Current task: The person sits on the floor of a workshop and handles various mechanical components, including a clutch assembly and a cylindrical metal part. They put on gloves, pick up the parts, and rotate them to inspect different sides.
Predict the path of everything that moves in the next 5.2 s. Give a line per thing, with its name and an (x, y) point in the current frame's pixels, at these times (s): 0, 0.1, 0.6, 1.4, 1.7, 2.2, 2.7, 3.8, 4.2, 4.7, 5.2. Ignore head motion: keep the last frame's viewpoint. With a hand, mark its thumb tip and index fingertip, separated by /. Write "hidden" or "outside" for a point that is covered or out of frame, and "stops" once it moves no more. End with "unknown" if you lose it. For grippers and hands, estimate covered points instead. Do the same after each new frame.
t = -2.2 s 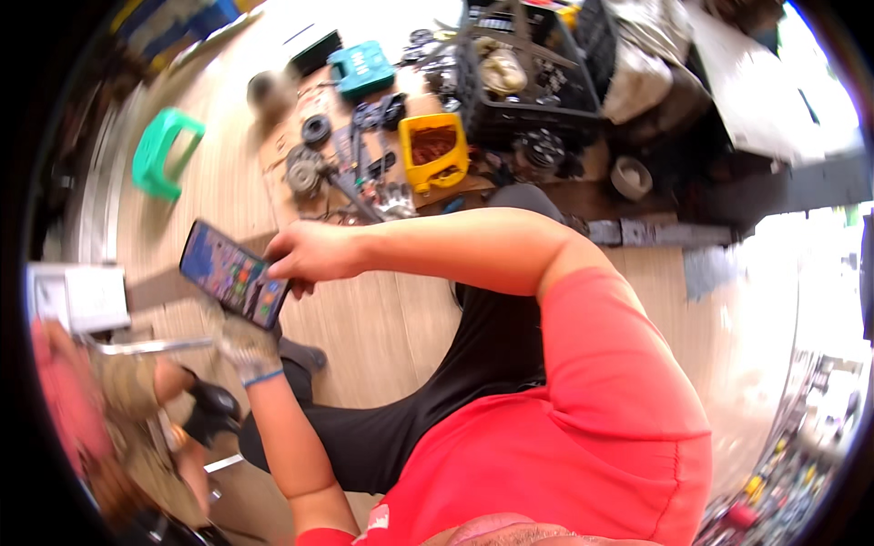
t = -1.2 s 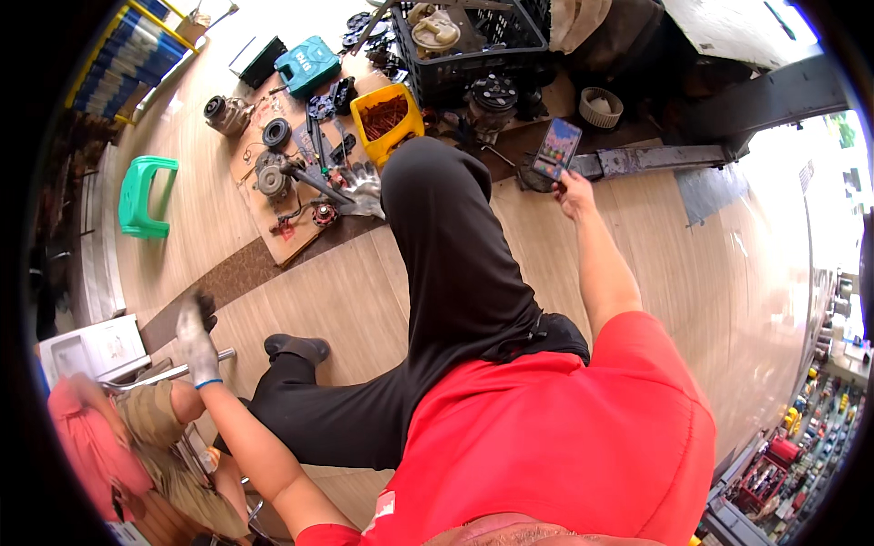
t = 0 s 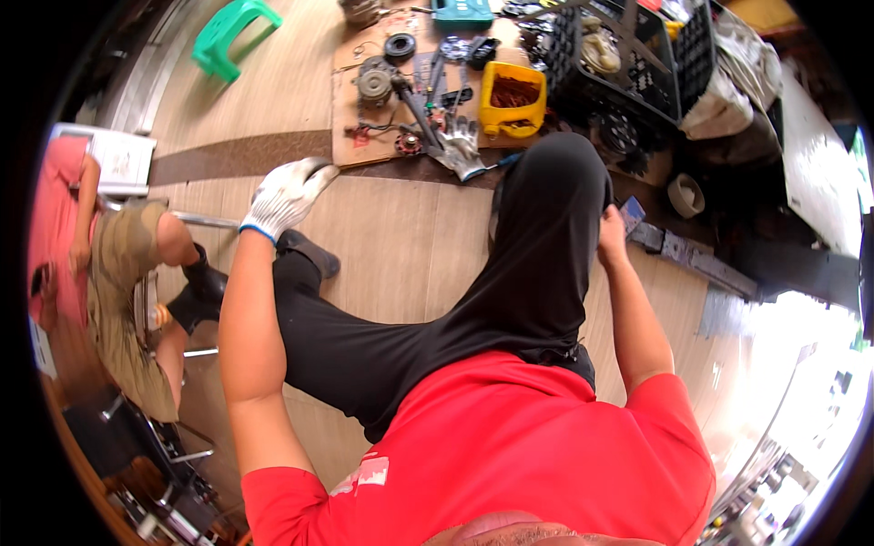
blue-cuffed work glove: (457, 149) (457, 149) (457, 149) (457, 149) (464, 144) (459, 130) (331, 50) (282, 111) (288, 111) (281, 151) (325, 142)
left hand: (325, 176)/(324, 169) (329, 177)/(329, 168) (338, 163)/(334, 158) (310, 160)/(304, 156) (276, 177)/(294, 159) (304, 160)/(301, 158) (330, 158)/(328, 155) (334, 138)/(319, 135) (328, 147)/(318, 145) (336, 170)/(329, 166) (291, 140)/(314, 163)
right hand: (589, 210)/(592, 198) (603, 182)/(605, 169) (446, 43)/(451, 37) (451, 177)/(451, 181) (460, 178)/(460, 182) (441, 147)/(435, 153) (381, 61)/(377, 73) (344, 117)/(331, 118) (342, 140)/(328, 142) (357, 171)/(365, 168) (347, 131)/(359, 132)

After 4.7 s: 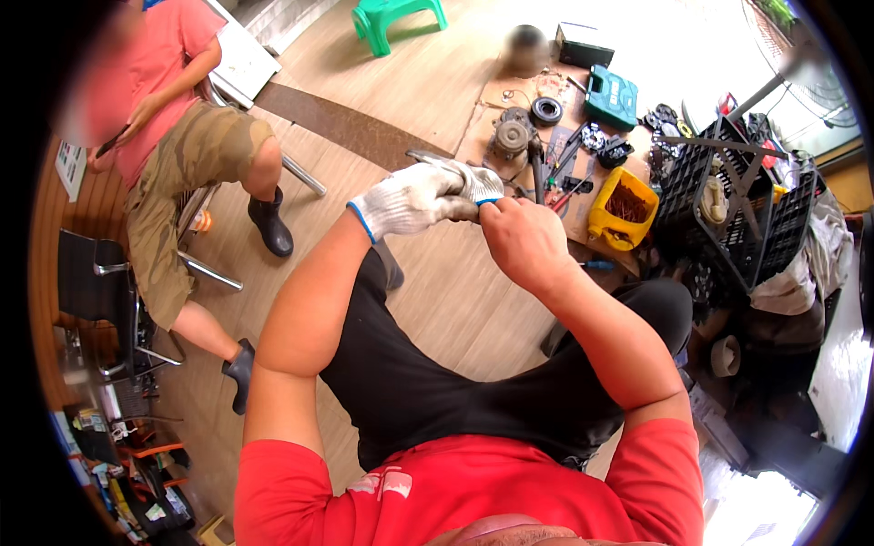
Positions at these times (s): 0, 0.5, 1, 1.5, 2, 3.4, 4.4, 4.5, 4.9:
blue-cuffed work glove: (467, 180) (481, 190) (495, 186) (486, 185) (479, 200) (451, 186) (465, 117) (481, 105) (567, 120)
left hand: (477, 213)/(467, 203) (451, 161)/(453, 191) (479, 185)/(473, 200) (468, 168)/(467, 174) (469, 180)/(466, 183) (465, 200)/(463, 199) (468, 192)/(466, 181) (488, 238)/(486, 228) (469, 193)/(456, 182)
right hand: (489, 221)/(496, 222) (501, 182)/(508, 187) (509, 179)/(517, 188) (508, 169)/(512, 177) (550, 124)/(533, 139) (445, 193)/(440, 186) (451, 94)/(425, 86) (520, 54)/(466, 49) (580, 60)/(541, 46)

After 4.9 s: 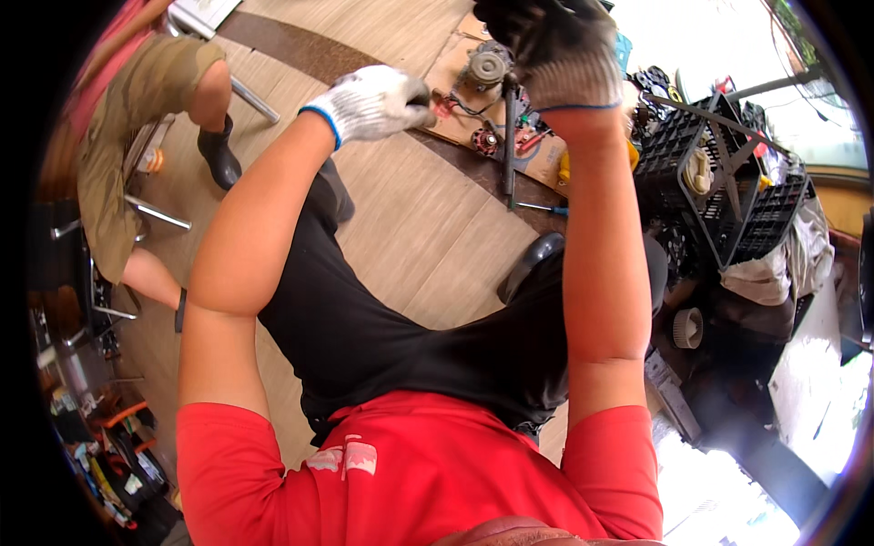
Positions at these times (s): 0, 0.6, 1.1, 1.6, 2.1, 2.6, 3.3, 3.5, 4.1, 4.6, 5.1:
blue-cuffed work glove: (557, 48) (563, 21) (549, 12) (573, 18) (544, 17) (497, 8) (446, 43) (441, 44) (462, 30) (479, 33) (450, 103)
left hand: (430, 116)/(417, 104) (468, 61)/(458, 54) (494, 48)/(513, 76) (523, 102)/(524, 106) (498, 57)/(507, 77) (446, 33)/(456, 54) (447, 162)/(420, 163) (456, 167)/(434, 169) (500, 161)/(481, 141) (427, 82)/(402, 76) (409, 32)/(400, 23)
right hand: outside outside outside outside outside outside outside outside outside outside (442, 19)/(382, 38)

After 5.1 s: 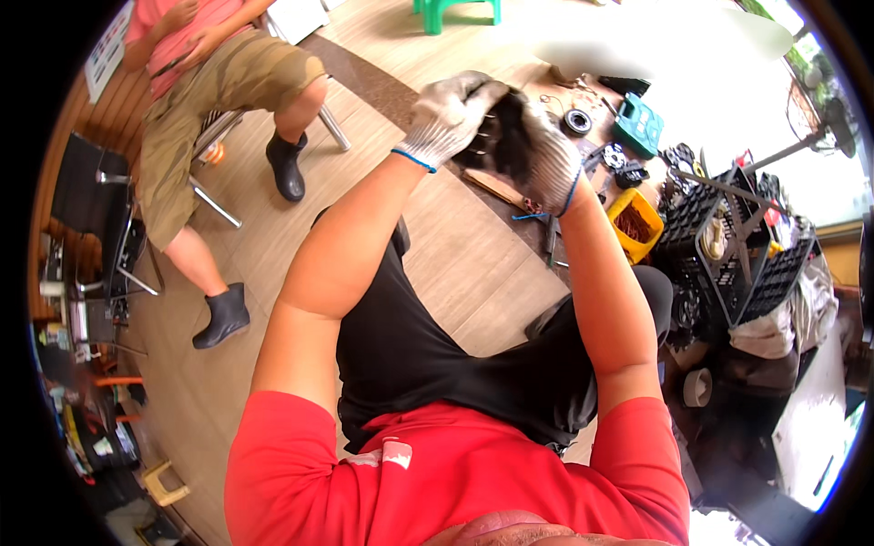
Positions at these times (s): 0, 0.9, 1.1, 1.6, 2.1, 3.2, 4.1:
blue-cuffed work glove: (530, 150) (518, 156) (524, 167) (519, 176) (370, 115) hidden hidden
left hand: (509, 90)/(497, 82) (467, 84)/(451, 61) (507, 167)/(542, 90) (483, 189)/(505, 164) (355, 112)/(356, 110) unknown
right hand: (536, 86)/(487, 91) (534, 160)/(507, 146) (516, 186)/(500, 175) (553, 188)/(539, 168) (541, 252)/(537, 259) (278, 168)/(292, 168) (82, 304)/(86, 301)

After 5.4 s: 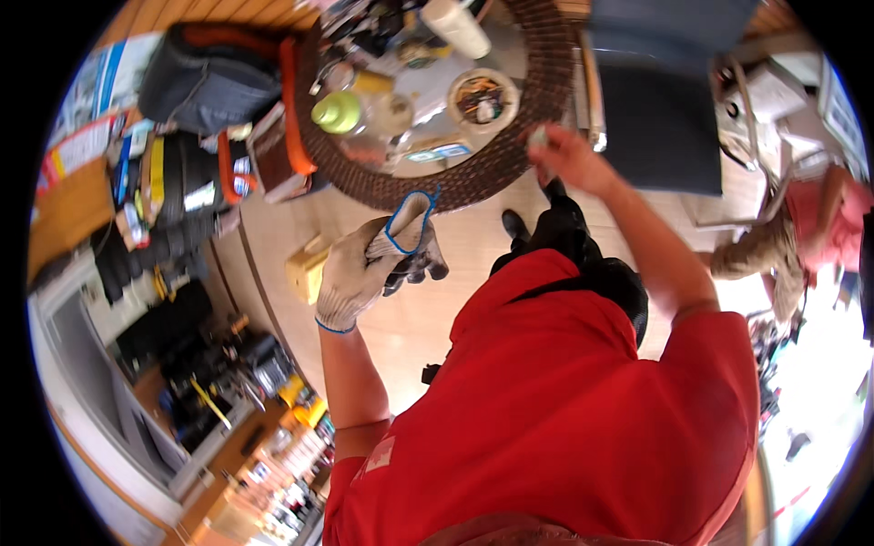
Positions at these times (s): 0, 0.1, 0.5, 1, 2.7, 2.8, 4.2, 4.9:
blue-cuffed work glove: (414, 242) (432, 222) (538, 230) (592, 244) (549, 217) (546, 214) (446, 273) (573, 315)
small pale green lighter: (538, 139) (545, 197) (602, 254) (634, 258) (655, 267) (653, 264) hidden hidden
left hand: (410, 243)/(398, 223) (429, 225)/(416, 201) (527, 234)/(536, 194) (592, 251)/(593, 205) (550, 207)/(583, 145) (543, 206)/(580, 146) (448, 272)/(440, 256) (564, 315)/(568, 292)
right hand: (529, 147)/(527, 145) (536, 203)/(524, 191) (584, 254)/(584, 254) (641, 264)/(631, 252) (644, 263)/(642, 269) (642, 262)/(641, 268) (555, 175)/(555, 173) (591, 319)/(596, 298)

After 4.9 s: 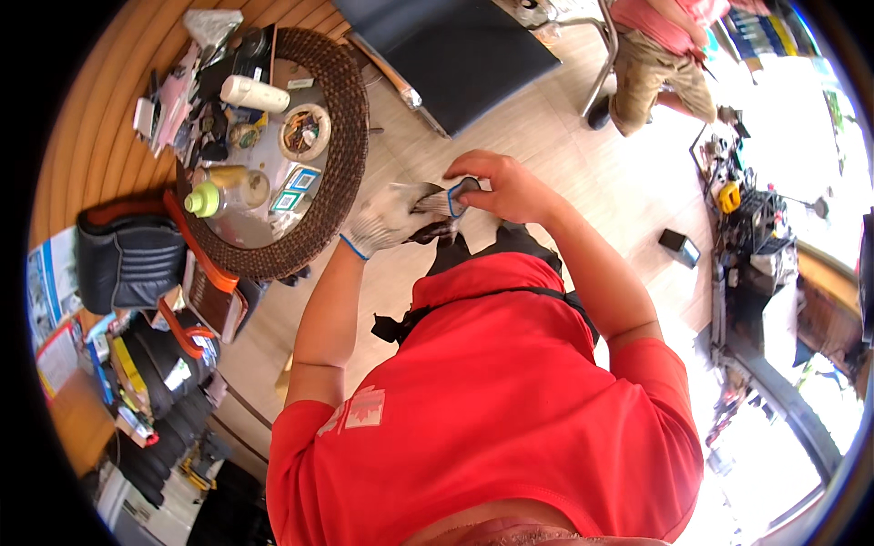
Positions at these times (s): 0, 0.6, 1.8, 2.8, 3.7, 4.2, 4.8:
blue-cuffed work glove: (452, 207) (613, 209) (701, 250) (739, 248) (765, 227) (768, 227) (727, 201)
left hand: (443, 213)/(439, 198) (524, 184)/(519, 186) (714, 192)/(703, 202) (746, 214)/(738, 223) (766, 196)/(759, 202) (759, 214)/(755, 212) (726, 188)/(723, 186)
right hand: (464, 194)/(453, 174) (626, 209)/(618, 208) (710, 256)/(704, 257) (740, 253)/(737, 253) (766, 235)/(765, 236) (779, 235)/(776, 233) (768, 282)/(767, 285)

